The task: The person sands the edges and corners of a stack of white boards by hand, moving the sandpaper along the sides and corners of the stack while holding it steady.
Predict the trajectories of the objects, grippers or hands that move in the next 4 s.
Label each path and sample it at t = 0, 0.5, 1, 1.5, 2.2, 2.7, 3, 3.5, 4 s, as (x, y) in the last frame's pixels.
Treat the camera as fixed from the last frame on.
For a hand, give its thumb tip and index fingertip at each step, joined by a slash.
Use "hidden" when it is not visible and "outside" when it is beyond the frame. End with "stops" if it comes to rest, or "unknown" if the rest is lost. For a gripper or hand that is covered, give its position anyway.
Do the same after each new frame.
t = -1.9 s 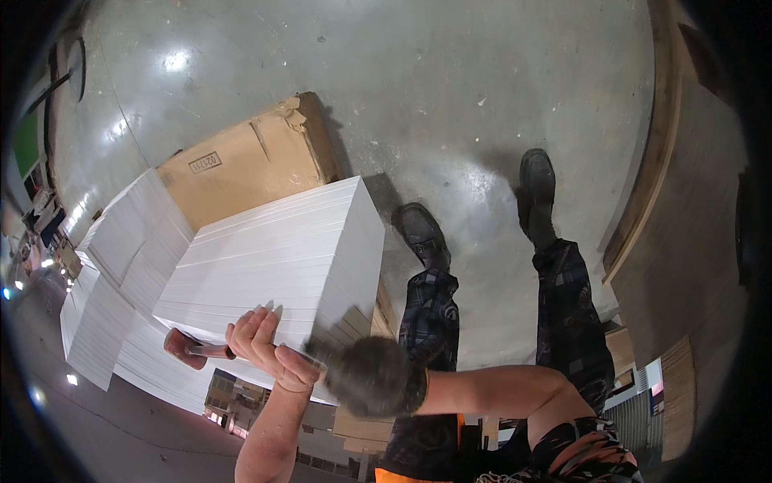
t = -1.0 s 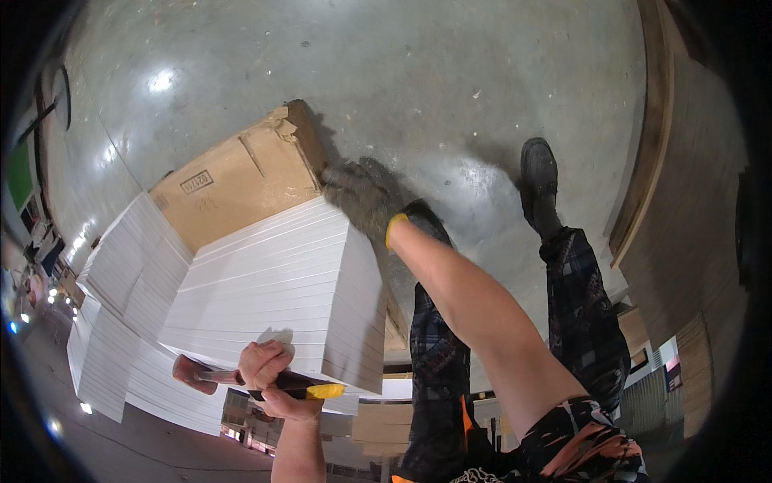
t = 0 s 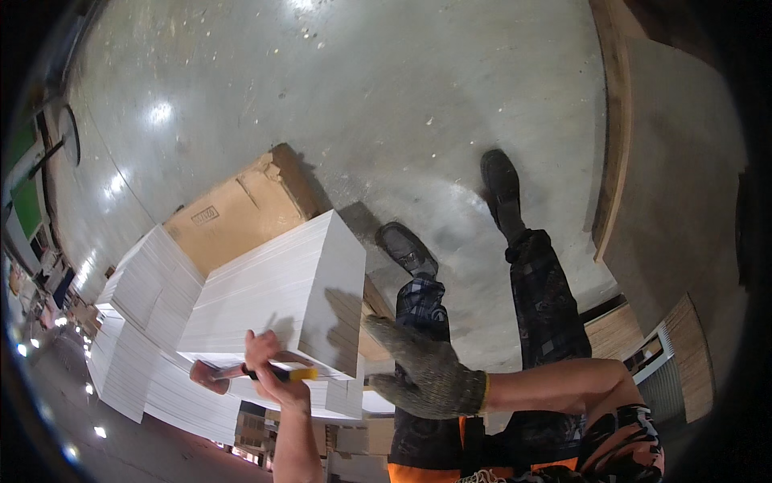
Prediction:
yellow and black utility knife: (291, 374) (495, 324) (512, 299) (493, 303) (472, 309) (466, 310) (468, 309) (477, 306) (481, 300)
left hand: (264, 371)/(282, 349) (357, 306)/(330, 248) (323, 225)/(319, 211) (301, 309)/(296, 292) (293, 332)/(293, 320) (299, 329)/(296, 321) (303, 317)/(289, 318) (322, 240)/(300, 244) (326, 208)/(312, 212)
right hand: (374, 389)/(369, 324) (495, 353)/(484, 348) (515, 316)/(506, 312) (497, 323)/(493, 314) (478, 323)/(477, 317) (470, 324)/(471, 314) (475, 324)/(474, 314) (481, 324)/(480, 312) (486, 318)/(484, 308)

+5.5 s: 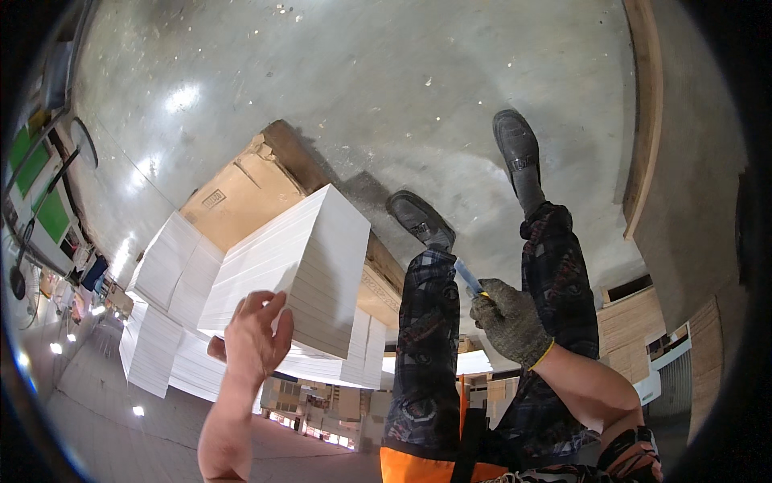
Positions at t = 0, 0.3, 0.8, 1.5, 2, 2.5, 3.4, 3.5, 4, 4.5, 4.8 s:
yellow and black utility knife: (472, 283) (472, 282) (465, 279) (429, 257) (386, 228) (366, 215) (359, 205) (362, 213) (360, 207) (359, 203) (356, 199)
left hand: (285, 313)/(283, 300) (305, 328)/(274, 310) (298, 322)/(281, 309) (296, 314)/(277, 305) (284, 318)/(265, 304) (280, 323)/(264, 308) (266, 321)/(248, 296) (263, 320)/(246, 296) (258, 319)/(245, 296) stops
right hand: (478, 304)/(478, 292) (475, 304)/(475, 293) (469, 298)/(475, 293) (437, 273)/(435, 259) (391, 236)/(388, 219) (372, 228)/(369, 211) (363, 219)/(363, 198) (365, 224)/(364, 203) (368, 222)/(364, 203) (366, 219)/(362, 200) (366, 216)/(360, 199)

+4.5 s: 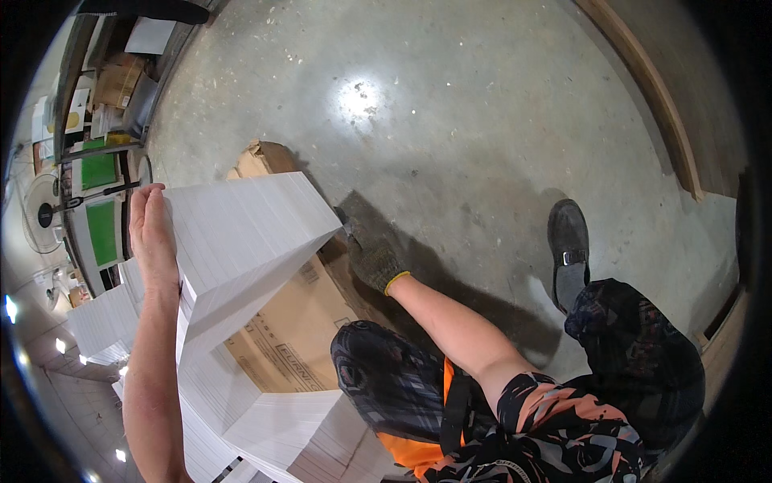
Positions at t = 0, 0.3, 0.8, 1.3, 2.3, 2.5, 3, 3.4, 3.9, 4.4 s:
yellow and black utility knife: (345, 225) (342, 221) (341, 219) (325, 229) (240, 277) (345, 213) (342, 226) (344, 225) (345, 224) (243, 290)
right hand: (351, 245)/(350, 224) (353, 243)/(350, 226) (345, 247)/(340, 222) (315, 258)/(319, 217) (254, 321)/(242, 277) (340, 241)/(346, 207) (350, 242)/(349, 223) (351, 242)/(351, 223) (350, 243)/(351, 224) (265, 306)/(252, 280)

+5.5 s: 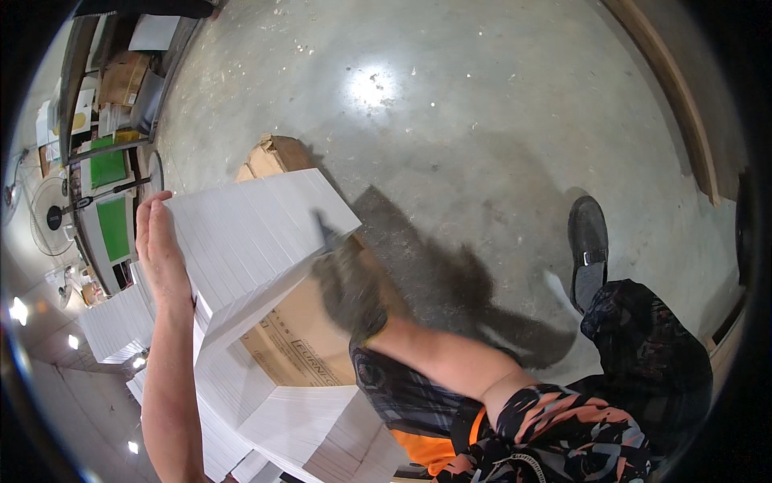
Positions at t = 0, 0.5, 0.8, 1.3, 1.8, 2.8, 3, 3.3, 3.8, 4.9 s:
yellow and black utility knife: (323, 229) (366, 224) (366, 219) (345, 230) (335, 229) (332, 229) (303, 264) (344, 221) (348, 217) (361, 220)
right hand: (320, 272)/(320, 233) (368, 237)/(373, 210) (362, 235)/(369, 211) (322, 265)/(334, 227) (306, 274)/(310, 244) (325, 272)/(322, 235) (304, 304)/(290, 273) (339, 256)/(340, 217) (350, 249)/(348, 219) (366, 240)/(368, 226)

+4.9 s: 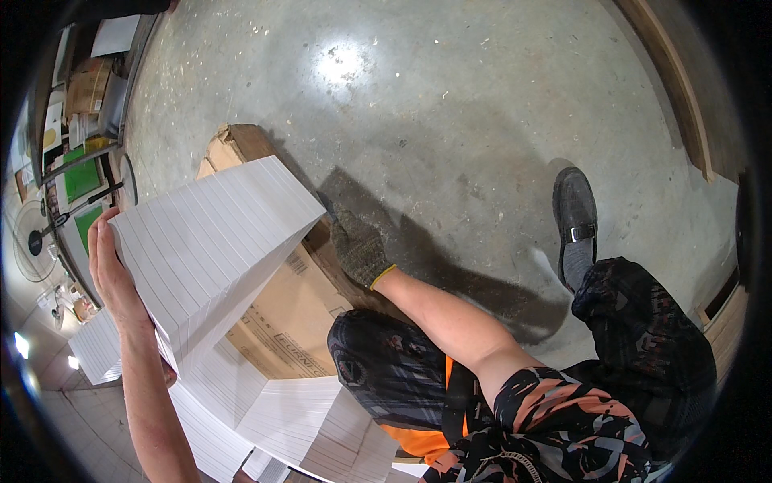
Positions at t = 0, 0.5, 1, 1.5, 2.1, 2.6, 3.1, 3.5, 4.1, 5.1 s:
yellow and black utility knife: (327, 208) (286, 226) (243, 273) (144, 435) (329, 213) (285, 227) (240, 265) (237, 349) (349, 223) (192, 265)
left hand: (100, 227)/(118, 210) (102, 227)/(119, 213) (104, 215)/(126, 208) (105, 219)/(126, 209) (102, 220)/(124, 211) (101, 226)/(121, 213) (107, 221)/(126, 212) (116, 208)/(133, 199) (87, 239)/(81, 224) (121, 278)/(122, 260)
right hand: (334, 229)/(334, 213) (267, 280)/(263, 233) (227, 334)/(220, 309) (205, 388)/(175, 367) (327, 233)/(331, 210) (268, 277)/(270, 233) (228, 328)/(214, 282) (266, 330)/(253, 324) (367, 197)/(367, 190) (244, 242)/(212, 256)

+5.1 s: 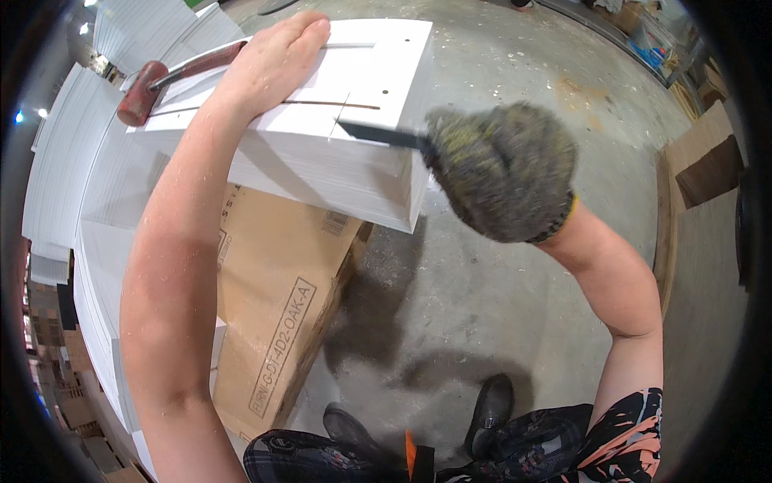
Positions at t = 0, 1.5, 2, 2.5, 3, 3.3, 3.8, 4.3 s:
yellow and black utility knife: (388, 135) (384, 164) (389, 188) (412, 217) (413, 246) (399, 214) (418, 256) (416, 236)
right hand: (442, 194)/(425, 165) (434, 179)/(419, 164) (442, 171)/(434, 156) (440, 199)/(445, 192) (440, 247)/(435, 230) (438, 214)/(429, 197) (443, 261)/(446, 254) (441, 241)/(433, 226)

